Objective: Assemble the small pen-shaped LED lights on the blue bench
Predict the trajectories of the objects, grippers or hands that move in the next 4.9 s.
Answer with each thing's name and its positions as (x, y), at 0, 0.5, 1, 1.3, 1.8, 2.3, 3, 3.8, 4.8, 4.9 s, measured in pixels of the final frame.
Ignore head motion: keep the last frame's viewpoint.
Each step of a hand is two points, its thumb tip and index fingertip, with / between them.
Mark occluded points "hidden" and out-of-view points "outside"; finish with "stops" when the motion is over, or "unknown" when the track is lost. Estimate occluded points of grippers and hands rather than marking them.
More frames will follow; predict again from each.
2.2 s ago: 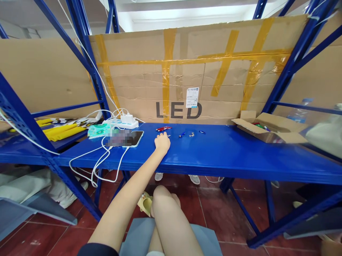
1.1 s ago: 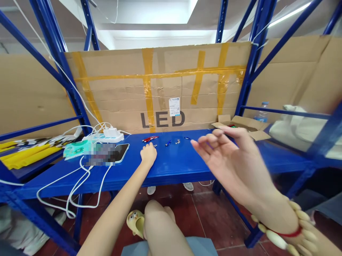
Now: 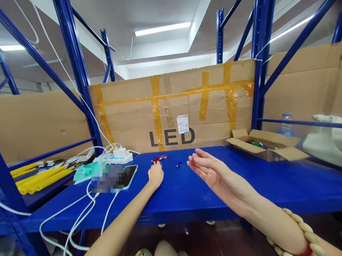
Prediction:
white pen light body: hidden hidden hidden (178, 154) (178, 152) (176, 152) (174, 157) (178, 158) (184, 157) (184, 157)
silver carabiner clip with end cap: hidden hidden hidden hidden hidden (179, 151) (179, 158) (182, 159) (194, 159) (198, 161)
left hand: (160, 165)/(161, 165) (171, 156)/(173, 157) (176, 160)/(181, 157) (175, 157)/(180, 155) (176, 155)/(180, 154) (177, 155)/(178, 150) (174, 153)/(173, 163) (177, 152)/(176, 163) (184, 157)/(184, 158) (185, 159)/(184, 158)
right hand: (196, 157)/(195, 150) (177, 143)/(176, 141) (184, 148)/(186, 146) (182, 157)/(178, 155) (181, 155)/(179, 152) (181, 154)/(179, 154) (178, 161)/(175, 159) (179, 160)/(182, 164) (194, 161)/(199, 164) (197, 164)/(201, 165)

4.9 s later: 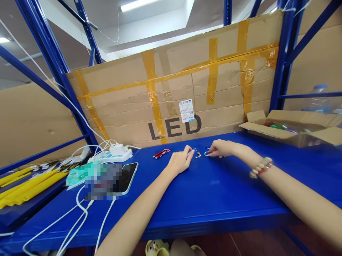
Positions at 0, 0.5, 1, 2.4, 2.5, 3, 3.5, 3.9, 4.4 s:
white pen light body: (192, 151) (189, 150) (188, 148) (196, 153) (197, 154) (196, 157) (196, 159) (196, 159) (189, 159)
left hand: (193, 152)/(192, 151) (192, 152)/(189, 149) (189, 150)/(188, 150) (196, 145)/(200, 156) (197, 148)/(200, 159) (199, 159)/(199, 159) (198, 159)/(200, 158) (197, 159)/(199, 159) (172, 149)/(171, 147)
right hand: (208, 156)/(212, 158) (190, 145)/(191, 147) (188, 145)/(188, 146) (196, 140)/(195, 140) (198, 137)/(197, 137) (203, 157)/(203, 157) (204, 158)/(204, 159) (203, 164)/(202, 161) (200, 155)/(199, 156)

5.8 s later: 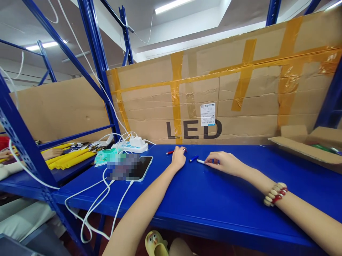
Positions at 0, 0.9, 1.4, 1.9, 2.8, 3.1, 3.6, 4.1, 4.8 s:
red pen light body: (182, 150) (201, 150) (204, 150) (203, 154) (208, 151) (208, 157) (211, 160) (212, 161) (208, 154)
red carabiner clip with end cap: hidden (208, 154) (212, 148) (213, 157) (218, 149) (217, 149) (231, 162) (229, 168) (229, 168)
left hand: (182, 151)/(186, 150) (202, 149)/(205, 150) (204, 150)/(206, 150) (202, 151)/(203, 156) (208, 153)/(211, 152) (210, 157)/(212, 156) (214, 161)/(214, 159) (215, 162)/(215, 159) (210, 155)/(207, 155)
right hand: (207, 163)/(205, 165) (204, 157)/(202, 156) (211, 151)/(206, 148) (206, 156)/(202, 154) (213, 147)/(211, 150) (212, 148)/(209, 150) (223, 162)/(234, 168) (218, 152)/(220, 155) (210, 151)/(208, 152)

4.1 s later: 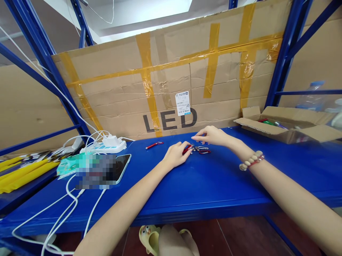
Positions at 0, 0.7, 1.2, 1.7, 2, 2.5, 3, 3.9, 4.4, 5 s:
red pen light body: (187, 149) (183, 143) (173, 141) (173, 140) (175, 141) (187, 151) (186, 152) (175, 141) (166, 138) (184, 151)
left hand: (191, 150)/(191, 147) (186, 144)/(184, 144) (176, 137)/(177, 139) (178, 138)/(179, 139) (182, 140)/(181, 140) (192, 154)/(192, 153) (192, 154)/(193, 153) (178, 140)/(178, 139) (169, 136)/(170, 135) (191, 152)/(190, 153)
right hand: (192, 140)/(195, 142) (185, 140)/(185, 141) (199, 135)/(200, 136) (205, 145)/(205, 144) (208, 145)/(206, 144) (208, 145)/(206, 144) (202, 141)/(201, 141) (209, 145)/(206, 144) (182, 155)/(179, 153) (192, 141)/(191, 144)

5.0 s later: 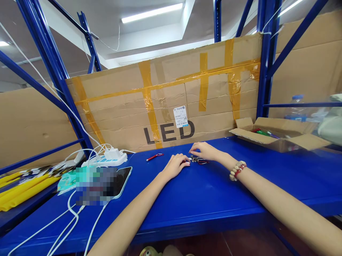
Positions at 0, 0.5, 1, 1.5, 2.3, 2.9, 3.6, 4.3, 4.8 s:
red pen light body: (152, 157) (152, 157) (153, 157) (155, 155) (171, 147) (176, 148) (177, 154) (178, 152) (183, 149)
red carabiner clip with end cap: (160, 154) (160, 154) (160, 155) (160, 155) (175, 150) (183, 148) (186, 156) (186, 154) (191, 147)
left hand: (190, 163)/(190, 164) (188, 162)/(189, 161) (158, 155)/(157, 154) (156, 155)/(156, 155) (172, 149)/(176, 147) (178, 148)/(179, 150) (180, 151)/(181, 159) (181, 149)/(178, 158) (185, 149)/(185, 157)
right hand: (191, 152)/(190, 155) (198, 146)/(197, 147) (193, 160)/(192, 158) (192, 165)/(196, 165) (181, 156)/(181, 149) (184, 148)/(181, 151) (182, 157)/(183, 158) (183, 155)/(184, 159) (186, 146)/(182, 147)

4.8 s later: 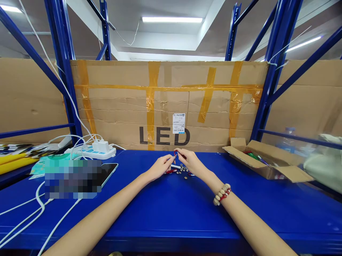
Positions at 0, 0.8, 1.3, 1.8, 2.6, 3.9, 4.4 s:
red pen light body: (174, 156) (178, 175) (173, 165) (174, 162) (172, 163) (173, 164) (179, 173)
red carabiner clip with end cap: (182, 156) (193, 175) (191, 177) (191, 177) (191, 177) (191, 177) hidden
left hand: (176, 156)/(174, 164) (184, 176)/(180, 175) (177, 165)/(174, 165) (176, 163)/(176, 167) (176, 161)/(175, 162) (177, 162)/(177, 166) (183, 176)/(183, 174)
right hand: (178, 154)/(173, 153) (192, 170)/(197, 173) (175, 159)/(176, 162) (175, 158)/(175, 160) (173, 157)/(175, 158) (179, 154)/(177, 155) (187, 179)/(187, 178)

